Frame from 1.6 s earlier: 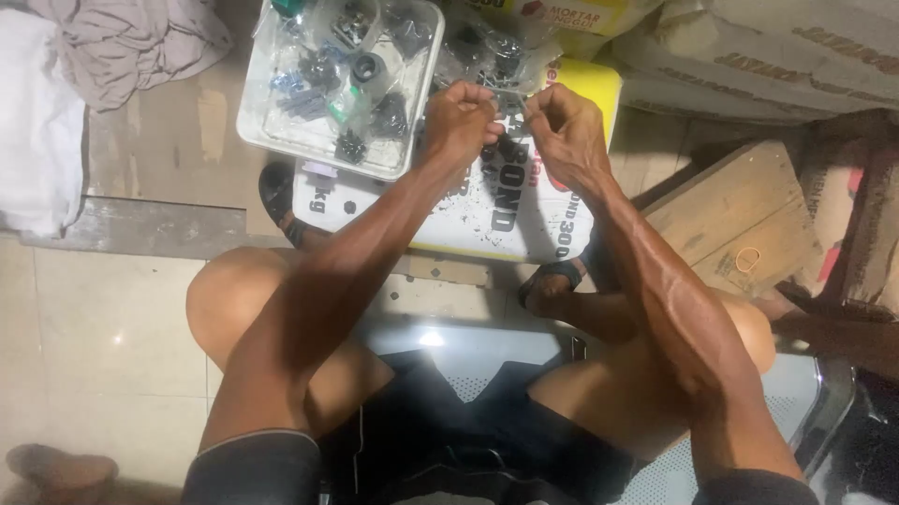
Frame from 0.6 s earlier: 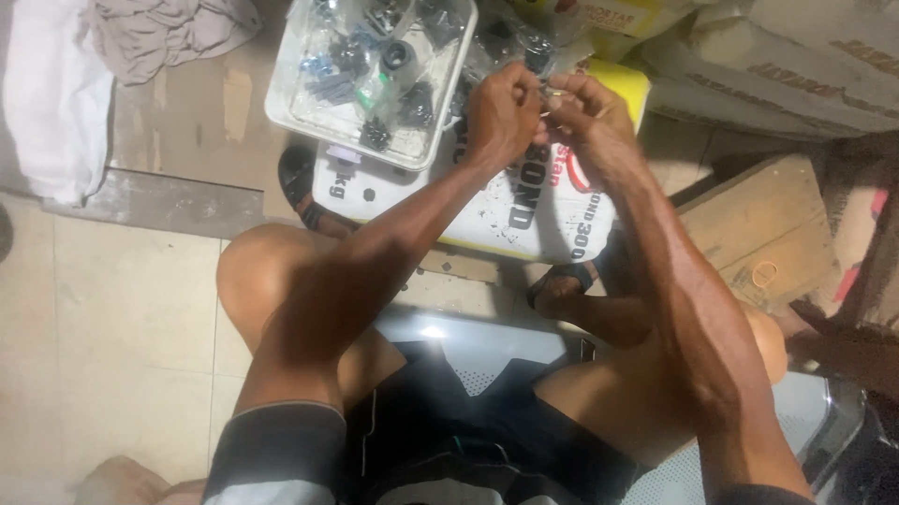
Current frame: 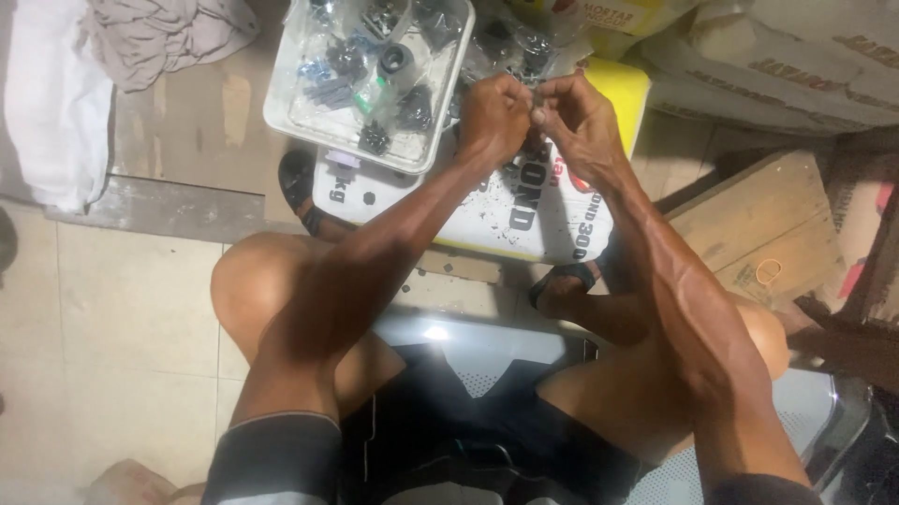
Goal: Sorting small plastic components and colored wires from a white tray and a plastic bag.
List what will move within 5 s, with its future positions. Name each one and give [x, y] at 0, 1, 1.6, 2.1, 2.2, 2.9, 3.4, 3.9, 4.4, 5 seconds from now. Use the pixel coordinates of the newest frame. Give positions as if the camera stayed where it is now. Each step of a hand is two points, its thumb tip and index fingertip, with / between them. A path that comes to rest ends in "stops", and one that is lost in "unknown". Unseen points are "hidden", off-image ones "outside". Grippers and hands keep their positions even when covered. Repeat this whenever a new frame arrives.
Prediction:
small silver metal piece: [538, 98] [524, 97] [528, 108] [531, 115] [558, 113] [595, 89] [667, 128] [625, 126] [568, 98] [529, 109]
small black plastic component: [534, 95] hidden hidden hidden hidden [546, 108] [566, 126] [582, 126] hidden hidden
left hand: [527, 101]/[532, 105] [514, 91]/[521, 104] [479, 92]/[494, 99] [502, 114]/[508, 129] [526, 136]/[518, 145] [535, 130]/[529, 133] [564, 127]/[562, 121] [577, 116]/[571, 113] [565, 107]/[565, 109] [521, 113]/[532, 115]
right hand: [534, 111]/[537, 98] [529, 100]/[523, 95] [528, 101]/[517, 100] [535, 114]/[534, 119] [551, 103]/[555, 106] [598, 83]/[596, 71] [660, 123]/[661, 120] [612, 118]/[609, 121] [577, 106]/[569, 90] [527, 119]/[536, 111]

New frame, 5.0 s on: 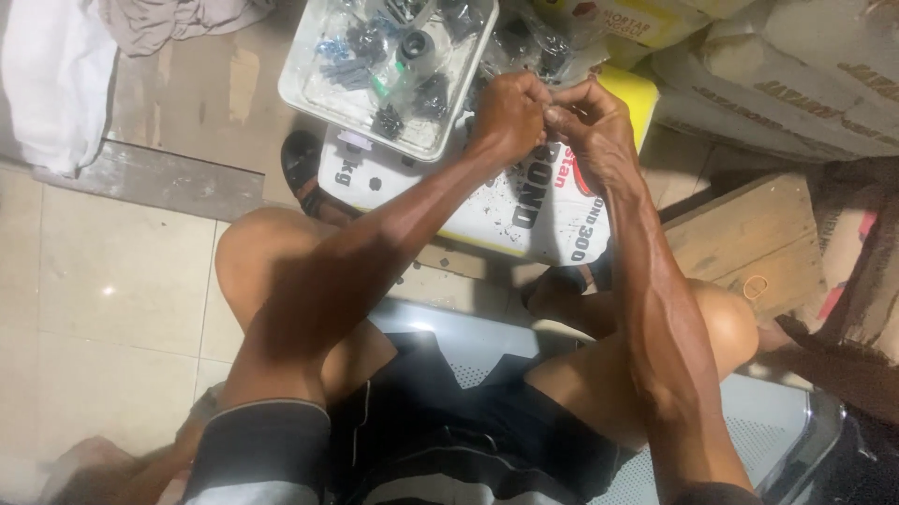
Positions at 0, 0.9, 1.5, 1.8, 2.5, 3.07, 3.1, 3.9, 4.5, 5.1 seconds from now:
small silver metal piece: [549, 104] hidden hidden [556, 117] [550, 113] [546, 109] [547, 109] hidden hidden [547, 128]
left hand: [540, 109]/[550, 111] [536, 118]/[552, 106] [530, 130]/[530, 133] [546, 118]/[546, 126] [524, 107]/[532, 103] [533, 91]/[536, 91] [534, 91]/[536, 91] [517, 106]/[522, 117] [520, 118]/[525, 127] [536, 120]/[534, 130]
right hand: [546, 114]/[556, 106] [560, 151]/[553, 151] [559, 153]/[558, 149] [551, 120]/[552, 132] [561, 136]/[559, 133] [558, 120]/[549, 110] [559, 119]/[549, 109] [562, 115]/[551, 109] [567, 138]/[564, 137] [554, 130]/[542, 128]

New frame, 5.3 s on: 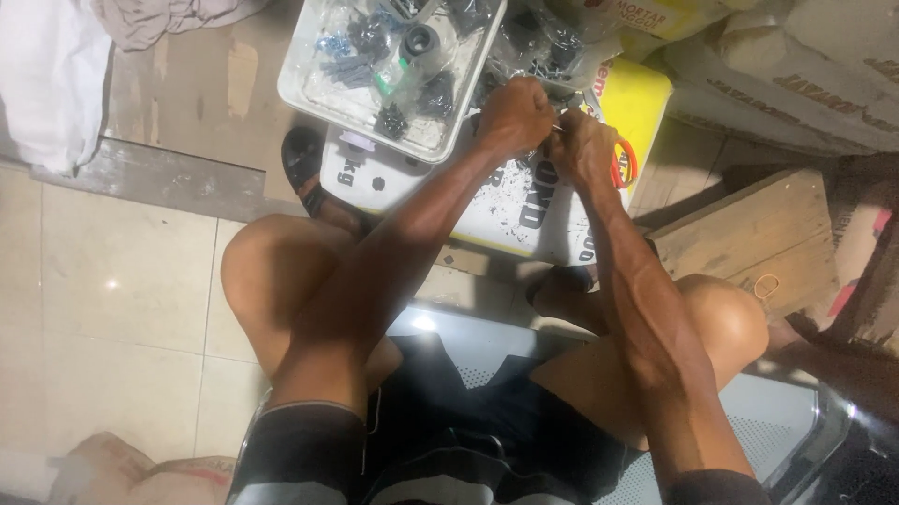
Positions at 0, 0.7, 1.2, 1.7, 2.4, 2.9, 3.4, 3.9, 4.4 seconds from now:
small silver metal piece: [556, 128] [568, 102] [585, 106] [578, 94] [553, 95] [552, 91] hidden hidden hidden
left hand: [541, 115]/[544, 121] [555, 98]/[557, 99] [552, 100]/[562, 109] [563, 95]/[570, 102] [549, 85]/[553, 95] [544, 83]/[552, 90] [514, 96]/[523, 116] [532, 93]/[534, 112] [586, 62]/[589, 77]
right hand: [558, 125]/[559, 138] [578, 101]/[576, 110] [581, 108]/[572, 101] [591, 109]/[565, 78] [550, 109]/[558, 72] [558, 99]/[558, 77] [568, 125]/[555, 117] [572, 113]/[573, 111] [549, 96]/[549, 121]

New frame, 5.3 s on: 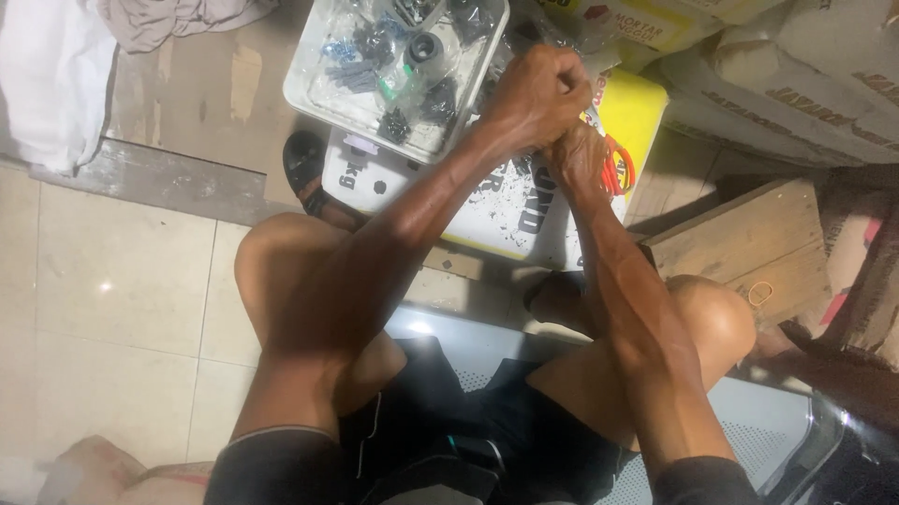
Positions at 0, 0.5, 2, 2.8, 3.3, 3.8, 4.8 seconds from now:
small silver metal piece: hidden hidden [657, 75] [615, 96] [608, 95] [586, 114] [572, 141]
left hand: [582, 91]/[582, 100] [592, 91]/[586, 103] [572, 97]/[562, 98] [569, 100]/[570, 93] [572, 97]/[568, 95] [574, 107]/[578, 114] [556, 130]/[572, 133]
right hand: [555, 117]/[559, 145] [555, 114]/[552, 140] [654, 76]/[626, 90] [613, 97]/[600, 93] [607, 90]/[590, 93] [583, 118]/[587, 110] [580, 151]/[576, 160]

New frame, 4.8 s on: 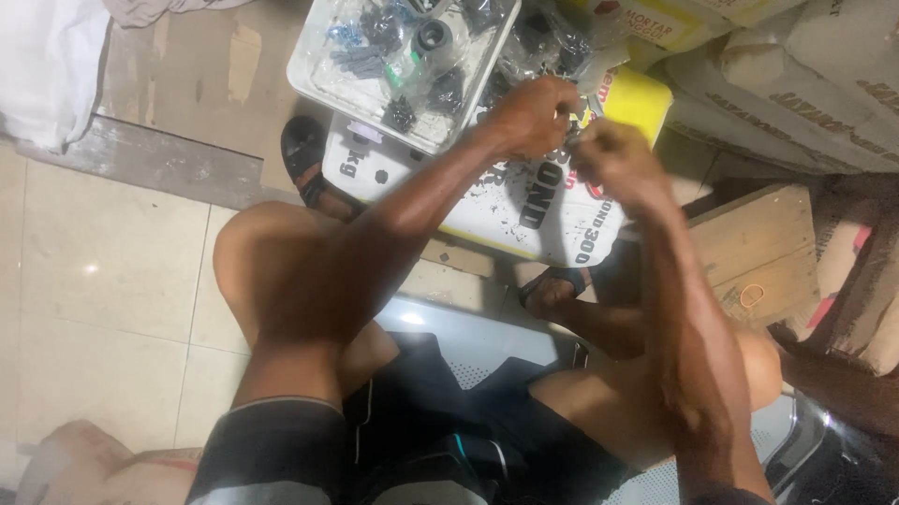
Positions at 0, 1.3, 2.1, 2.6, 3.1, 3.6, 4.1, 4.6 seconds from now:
small silver metal piece: [575, 136] [592, 115] hidden hidden [619, 107] [589, 121] [584, 131] hidden
left hand: [559, 124]/[574, 128] [581, 106]/[571, 118] [524, 117]/[530, 122] [543, 123]/[540, 128] [582, 106]/[581, 118] [577, 104]/[577, 117] [568, 109]/[570, 120] [548, 88]/[546, 68]
right hand: [582, 146]/[577, 155] [590, 106]/[602, 114] [580, 159]/[580, 152] [547, 148]/[547, 149] [627, 107]/[629, 103] [598, 121]/[596, 127] [575, 130]/[582, 141] [562, 165]/[560, 164]

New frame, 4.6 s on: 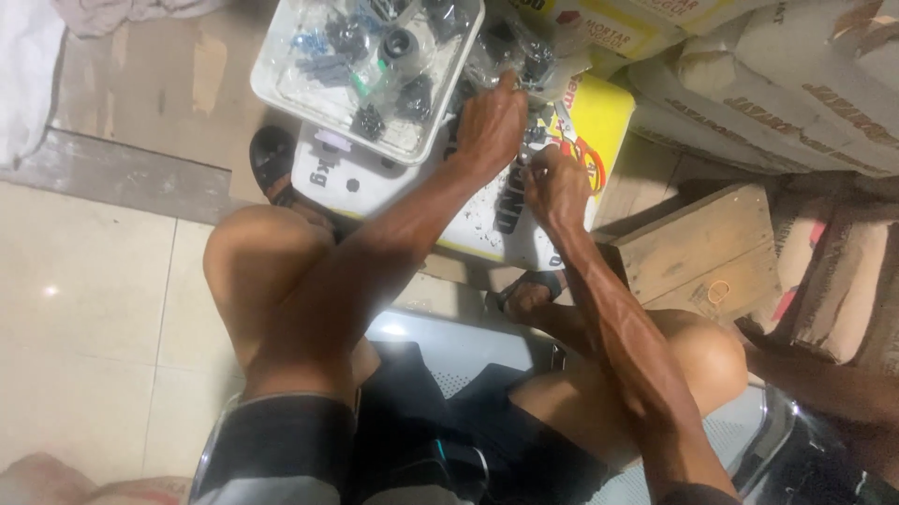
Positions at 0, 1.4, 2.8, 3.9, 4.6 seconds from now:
small silver metal piece: hidden [574, 123] hidden [579, 108] [551, 104]
left hand: [515, 93]/[513, 74] [540, 108]/[541, 129] [547, 83]/[554, 95] [538, 101]/[529, 127] [543, 100]/[552, 99]
right hand: [533, 168]/[531, 167] [583, 124]/[581, 123] [519, 124]/[522, 138] [588, 118]/[586, 110] [561, 113]/[566, 111]

